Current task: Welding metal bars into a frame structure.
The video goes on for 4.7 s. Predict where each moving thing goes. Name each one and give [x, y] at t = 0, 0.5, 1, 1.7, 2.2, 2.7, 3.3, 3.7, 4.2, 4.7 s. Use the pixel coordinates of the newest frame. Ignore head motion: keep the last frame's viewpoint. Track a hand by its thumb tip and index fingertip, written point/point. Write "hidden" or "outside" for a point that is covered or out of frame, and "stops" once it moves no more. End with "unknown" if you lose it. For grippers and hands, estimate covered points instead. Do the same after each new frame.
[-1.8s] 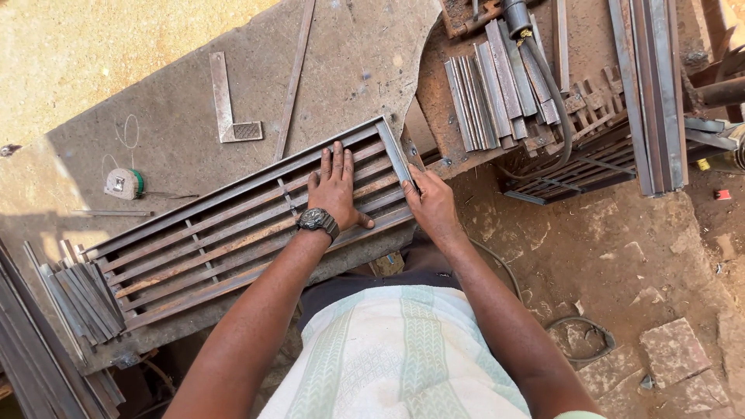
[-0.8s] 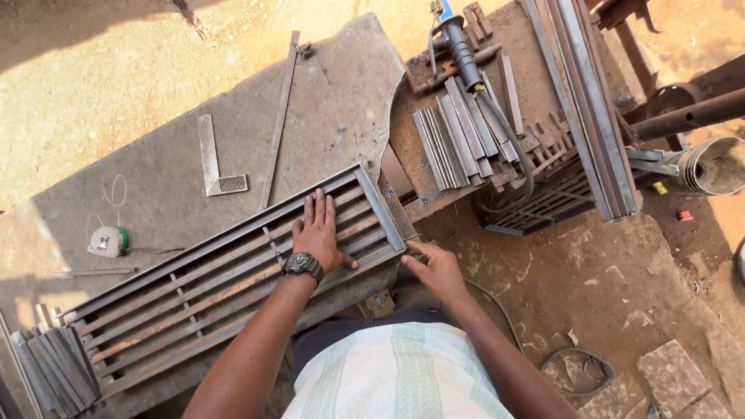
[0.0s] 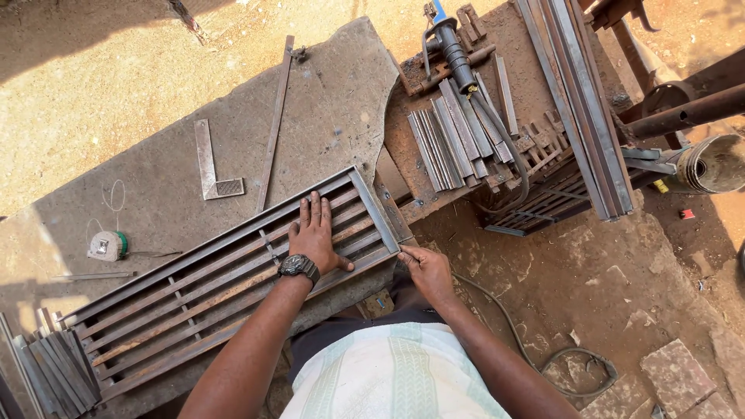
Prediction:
blue and black welding electrode holder with rod: [449, 38] [449, 38] [449, 38] [449, 38] [449, 38] [449, 38] [449, 38] [449, 38] [449, 38] [442, 54]
short gray angle iron piece: [375, 211] [373, 212] [372, 216] [372, 225] [371, 229] [373, 228] [375, 222] stops
left hand: [354, 273]/[324, 199] [353, 274]/[323, 200] [348, 275]/[324, 200] [366, 222]/[334, 177] [346, 183]/[356, 181] [352, 184]/[356, 181] [372, 226]/[330, 182] [376, 231]/[331, 181] [377, 230]/[330, 183] [379, 234]/[334, 189]
right hand: [400, 257]/[401, 247] [400, 258]/[401, 246] [398, 258]/[398, 253] [396, 266]/[397, 259] [394, 270]/[394, 263] [396, 271]/[396, 263] [402, 268]/[403, 260] [401, 265]/[401, 258] [425, 195]/[440, 178] [437, 99]/[478, 72]

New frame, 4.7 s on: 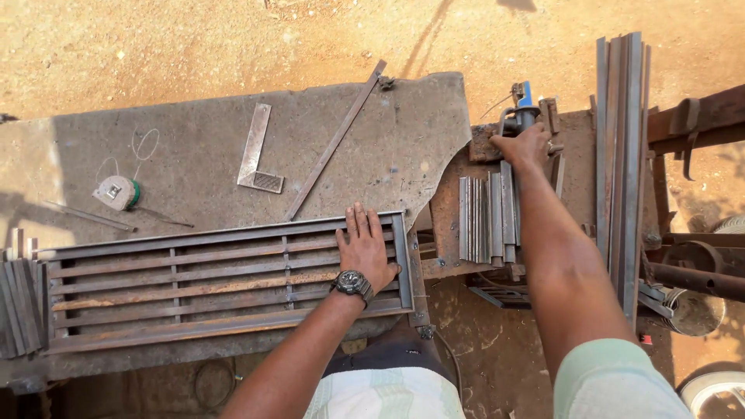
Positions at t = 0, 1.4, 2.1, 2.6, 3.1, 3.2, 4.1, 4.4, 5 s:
blue and black welding electrode holder with rod: [526, 114] [525, 255] [524, 266] [503, 408] outside outside outside stops
left hand: [399, 270]/[368, 210] [402, 266]/[372, 206] [404, 270]/[374, 207] [406, 269]/[379, 205] stops
right hand: [491, 142]/[540, 130] [478, 273]/[538, 252] [480, 284]/[540, 260] outside/[512, 388] outside/[503, 415] outside/[501, 413] outside outside outside

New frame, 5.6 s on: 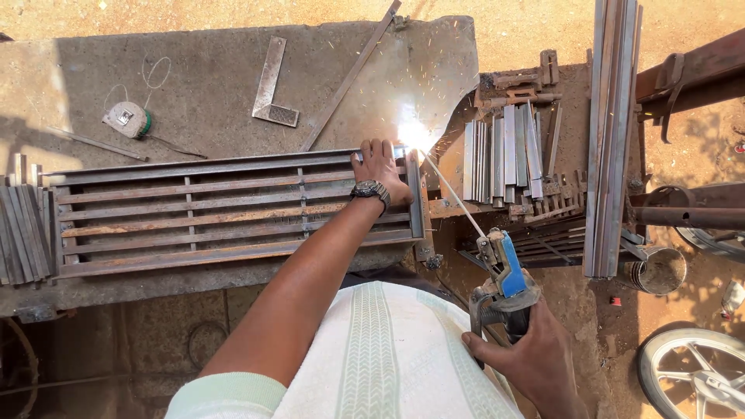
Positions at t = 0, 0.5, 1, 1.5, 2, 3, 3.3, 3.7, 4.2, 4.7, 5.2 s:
blue and black welding electrode holder with rod: [510, 291] [511, 292] [511, 287] [513, 286] [512, 284] [510, 315] [476, 341] [432, 366] [415, 356] stops
slatted steel grille frame: [247, 212] [247, 212] [247, 212] [247, 212] [247, 212] [247, 212] [247, 212] [257, 198] [252, 186] stops
left hand: [417, 191]/[384, 142] [412, 200]/[387, 144] [412, 200]/[387, 141] [412, 199]/[387, 139] [413, 199]/[387, 141] [408, 183]/[379, 125] [407, 155]/[379, 97] [403, 141]/[406, 133] [363, 191]/[361, 177] stops
right hand: [466, 335]/[507, 299] [469, 335]/[509, 292] [468, 332]/[510, 293] [470, 330]/[510, 291] [468, 326]/[510, 285] [456, 343]/[498, 313] [423, 353]/[465, 336] [383, 375]/[424, 362] [365, 365]/[409, 352] [360, 365]/[408, 350] [362, 363]/[404, 347]

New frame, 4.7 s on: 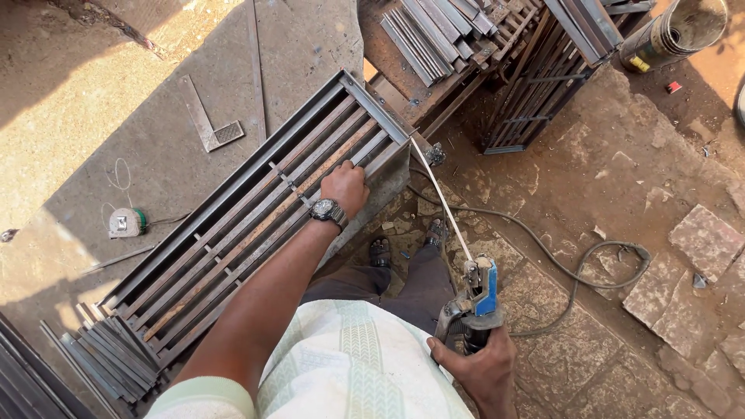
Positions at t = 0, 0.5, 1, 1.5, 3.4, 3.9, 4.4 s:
blue and black welding electrode holder with rod: [480, 312] [476, 309] [474, 313] [473, 312] hidden hidden [455, 342]
short gray angle iron piece: hidden hidden hidden hidden hidden [319, 200] [179, 331]
left hand: [364, 189]/[358, 181] [364, 186]/[358, 182] [366, 187]/[360, 180] [367, 187]/[360, 179] [408, 82]/[406, 87] [312, 217]/[319, 210] [196, 344]/[199, 347]

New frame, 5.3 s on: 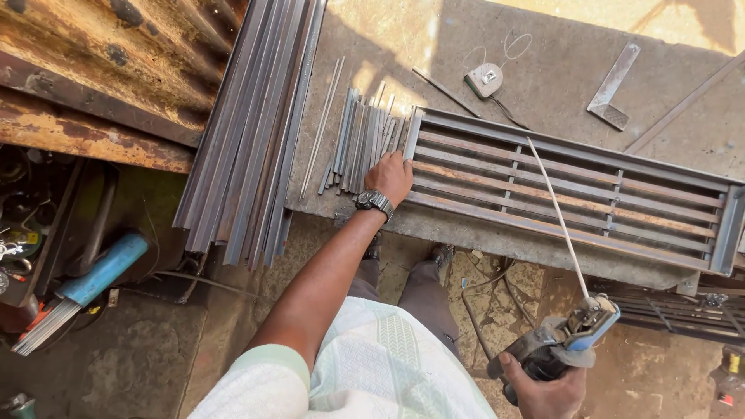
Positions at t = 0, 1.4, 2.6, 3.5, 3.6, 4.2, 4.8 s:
blue and black welding electrode holder with rod: [565, 343] [478, 211] [480, 209] [545, 269] [557, 283] [538, 317] [557, 323]
short gray angle iron piece: [411, 140] [416, 152] [415, 145] [407, 144] [410, 147] [444, 150] [444, 150]
small blue crumpled wrapper: hidden hidden [506, 158] [506, 158] [506, 158] [597, 206] hidden
left hand: [409, 161]/[399, 163] [404, 191]/[399, 183] [408, 176]/[398, 180] [399, 185]/[387, 183] [403, 185]/[385, 174] [481, 208]/[482, 204] [476, 16]/[463, 6]
right hand: [507, 354]/[554, 332] [446, 229]/[475, 204] [443, 228]/[471, 205] [506, 274]/[544, 247] [517, 289]/[553, 263] [505, 317]/[530, 295] [525, 322]/[554, 305]

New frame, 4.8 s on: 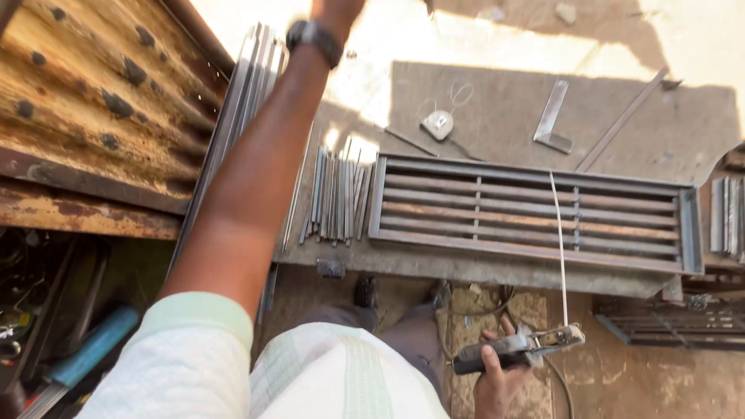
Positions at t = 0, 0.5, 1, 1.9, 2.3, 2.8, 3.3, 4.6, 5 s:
blue and black welding electrode holder with rod: [520, 347] [505, 347] [481, 350] [486, 349] [482, 344] [482, 342] [486, 341] [496, 342] [486, 338]
short gray angle iron piece: [377, 196] [355, 196] [355, 189] [367, 193] [363, 197] [360, 195] [362, 201] [357, 192] [362, 191]
left hand: [396, 80]/[386, 74] [376, 180]/[358, 164] [372, 179]/[364, 163] [370, 224]/[354, 224] [364, 238]/[353, 241] [371, 221]/[348, 216] [375, 163]/[379, 160] [369, 185]/[357, 171] [364, 228]/[351, 223]
right hand: [488, 349]/[518, 329] [467, 353]/[508, 329] [444, 357]/[477, 330] [447, 355]/[489, 331] [442, 354]/[484, 326] [440, 349]/[482, 321] [445, 348]/[485, 320] [454, 348]/[495, 322] [446, 349]/[488, 320]

